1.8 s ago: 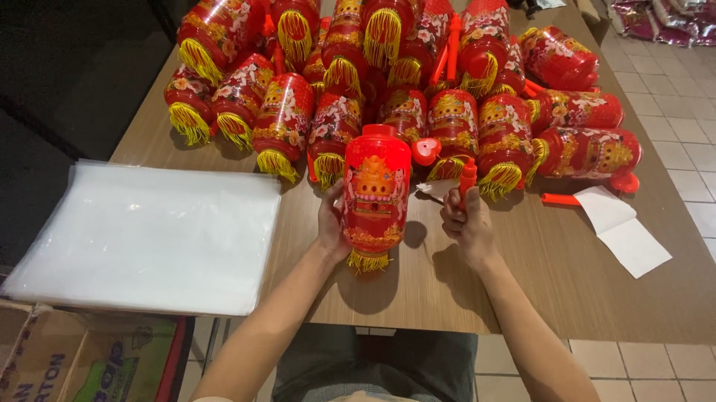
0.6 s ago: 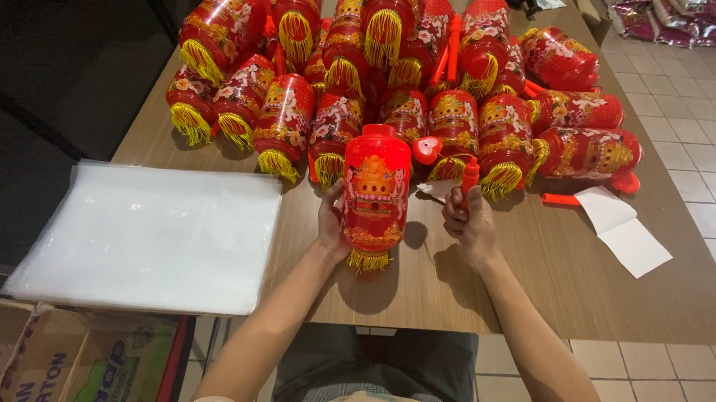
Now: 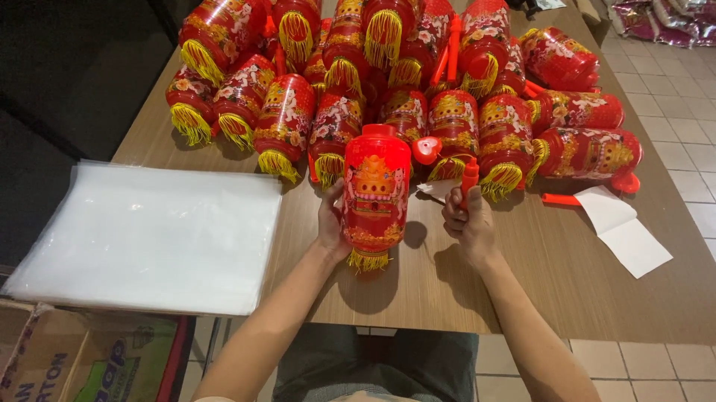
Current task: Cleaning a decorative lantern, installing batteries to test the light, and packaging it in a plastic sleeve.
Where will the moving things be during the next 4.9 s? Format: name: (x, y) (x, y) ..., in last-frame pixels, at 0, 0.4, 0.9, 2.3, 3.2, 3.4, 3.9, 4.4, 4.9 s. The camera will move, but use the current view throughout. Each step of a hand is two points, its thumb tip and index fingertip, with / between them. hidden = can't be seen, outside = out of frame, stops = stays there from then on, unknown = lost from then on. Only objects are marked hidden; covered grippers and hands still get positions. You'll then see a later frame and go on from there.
red lantern with yellow tassel: (376, 195) (376, 194) (376, 194) (311, 194) stops
red plastic lantern handle: (469, 184) (469, 184) (469, 183) (426, 216) (419, 216) (419, 216) (416, 221) stops
left hand: (340, 178)/(364, 172) (340, 179)/(364, 174) (340, 178)/(364, 173) (402, 229)/(395, 182) (412, 226)/(394, 211) (410, 226)/(395, 212) (406, 229)/(393, 215) (409, 230)/(398, 215) (406, 233)/(393, 221)
right hand: (480, 186)/(456, 200) (480, 185)/(456, 200) (480, 185)/(456, 201) (422, 223)/(422, 208) (418, 222)/(420, 209) (420, 221)/(421, 211) (419, 225)/(420, 213) (416, 224)/(416, 223) (414, 229)/(415, 219)

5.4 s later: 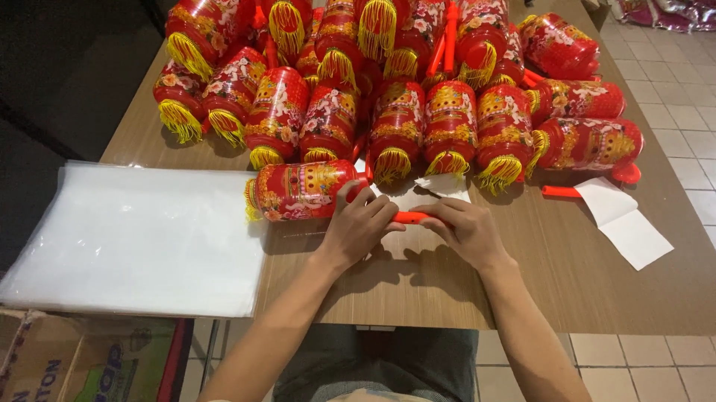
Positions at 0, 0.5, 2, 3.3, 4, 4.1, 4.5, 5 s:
red plastic lantern handle: (412, 218) (414, 216) (412, 215) (410, 212) (410, 205) (403, 208) (388, 201) (381, 195)
left hand: (403, 223)/(391, 213) (403, 226)/(389, 211) (404, 225)/(391, 209) (401, 222)/(387, 208) (396, 223)/(398, 195) (394, 215)/(395, 198) (388, 206)/(385, 191) (384, 201)/(376, 190)
right hand: (417, 218)/(413, 212) (415, 224)/(416, 214) (413, 217)/(413, 207) (412, 219)/(411, 212) (417, 209)/(426, 193) (415, 208)/(423, 189) (421, 197)/(416, 190) (409, 219)/(415, 206)

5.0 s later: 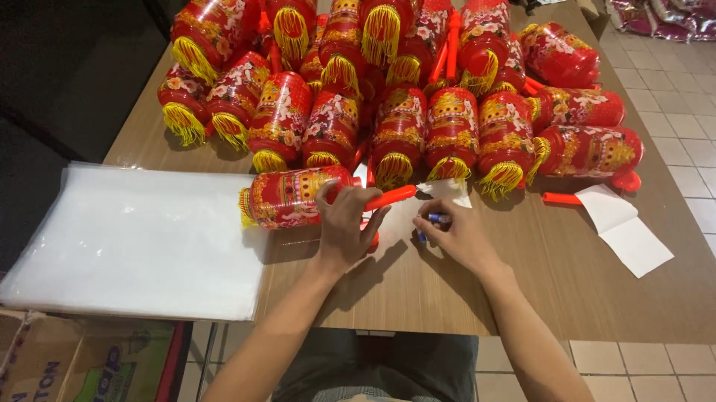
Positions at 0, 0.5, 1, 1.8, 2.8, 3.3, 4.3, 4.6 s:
red lantern with yellow tassel: (301, 198) (301, 198) (301, 198) (301, 198) (301, 198) (319, 202) stops
red plastic lantern handle: (386, 199) (387, 200) (388, 202) (433, 221) (446, 219) (430, 230) (456, 226) (452, 207)
left hand: (388, 205)/(381, 194) (390, 206)/(383, 195) (392, 209)/(384, 199) (409, 241)/(412, 220) (391, 218)/(381, 217) (408, 206)/(400, 207) (425, 221)/(432, 208) (402, 210)/(406, 197)
right hand: (413, 224)/(418, 210) (436, 201)/(432, 195) (430, 214)/(430, 207) (429, 227)/(434, 212) (432, 221)/(428, 216) (400, 240)/(416, 221) (424, 225)/(435, 209) (439, 210)/(439, 192)

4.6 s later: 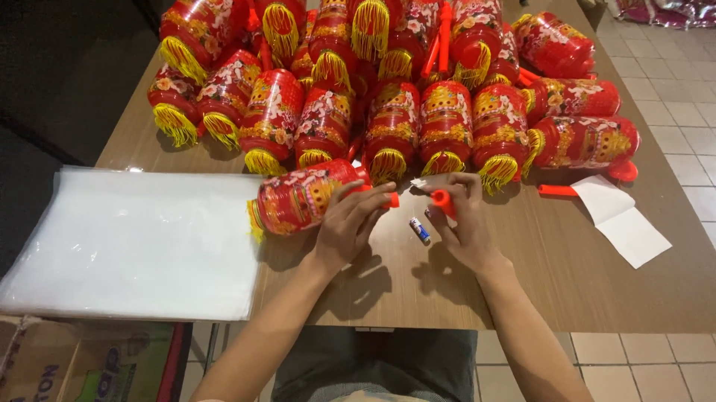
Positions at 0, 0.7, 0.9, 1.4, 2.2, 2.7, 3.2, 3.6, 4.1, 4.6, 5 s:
red lantern with yellow tassel: (308, 198) (306, 196) (306, 196) (306, 196) (306, 196) (306, 196) (306, 196) (306, 196) (306, 196) (308, 193) (325, 227)
red plastic lantern handle: (443, 202) (425, 215) (425, 214) (421, 215) (422, 212) (422, 214) (421, 214) (420, 214) (417, 216) (442, 199) (409, 229)
left hand: (392, 207)/(395, 194) (392, 214)/(400, 198) (400, 219)/(401, 196) (394, 217)/(401, 202) (394, 214)/(398, 200) (393, 215)/(397, 200) (393, 215)/(397, 200) (393, 215)/(395, 201) (393, 219)/(399, 207) (362, 247)/(352, 162) (329, 251)/(293, 193)
right hand: (430, 206)/(429, 188) (418, 218)/(423, 205) (416, 218)/(421, 206) (415, 221)/(417, 206) (409, 220)/(422, 191) (417, 218)/(429, 202) (431, 216)/(432, 216) (430, 215)/(429, 210) (428, 213)/(426, 213) (453, 189)/(442, 194) (417, 245)/(418, 235)

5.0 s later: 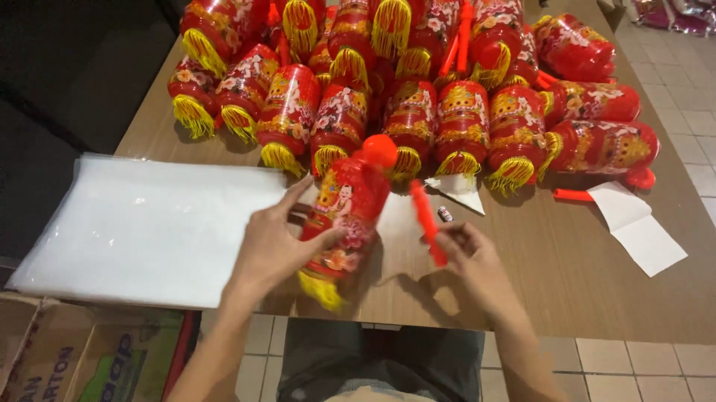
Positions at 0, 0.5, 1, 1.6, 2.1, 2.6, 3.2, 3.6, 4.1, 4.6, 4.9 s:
red lantern with yellow tassel: (345, 218) (366, 231) (366, 246) (366, 246) (349, 254) (336, 203) (362, 206) (352, 196) (338, 201) (340, 190) (326, 181)
red plastic lantern handle: (427, 223) (403, 240) (406, 251) (406, 251) (396, 235) (387, 220) (400, 235) (408, 245) (450, 197) (424, 230) (371, 238)
clear plastic sleeve: (151, 231) (151, 231) (151, 231) (226, 220) (194, 252) (219, 309) (292, 316) (326, 294) (303, 287) (320, 281) (346, 270)
left hand: (347, 241)/(312, 184) (368, 230)/(333, 200) (278, 231)/(281, 211) (254, 229)/(256, 226) (215, 236)/(215, 229) (267, 260)/(270, 251) (354, 263)/(343, 179) (347, 242)/(345, 170) (328, 243)/(322, 172) (344, 240)/(325, 161) (335, 220)/(316, 161)
right hand: (433, 240)/(433, 231) (398, 248)/(408, 233) (366, 274)/(370, 254) (268, 233)/(264, 225) (336, 243)/(367, 181) (338, 216)/(413, 165) (363, 242)/(433, 178) (460, 181)/(466, 152) (458, 172)/(476, 153) (431, 199)/(455, 162) (437, 193)/(431, 161)

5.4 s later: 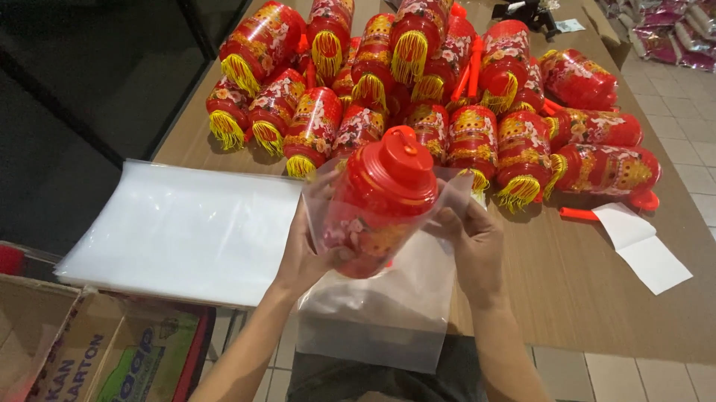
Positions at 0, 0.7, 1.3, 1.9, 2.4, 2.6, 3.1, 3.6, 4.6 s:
red lantern with yellow tassel: (375, 205) (373, 228) (351, 200) (376, 209) (380, 237) (377, 254) (382, 274) (391, 255) (385, 247)
red plastic lantern handle: (393, 258) (399, 290) (389, 257) (410, 263) (409, 279) (416, 291) (428, 312) (436, 300) (428, 289)
clear plastic sleeve: (380, 268) (392, 290) (379, 252) (387, 236) (383, 238) (386, 239) (388, 241) (402, 220) (391, 207)
left hand: (362, 254)/(341, 173) (369, 280)/(349, 182) (360, 231)/(324, 165) (362, 189)/(331, 145) (366, 167)/(359, 165) (358, 165)/(341, 150) (374, 210)/(323, 146) (377, 215)/(354, 171) (354, 183)/(359, 185)
right hand: (439, 207)/(440, 180) (439, 164)/(409, 153) (438, 212)/(435, 172) (459, 173)/(443, 165) (412, 186)/(420, 153) (418, 178)/(425, 155) (421, 183)/(397, 177) (425, 179)/(418, 189) (438, 184)/(431, 167)

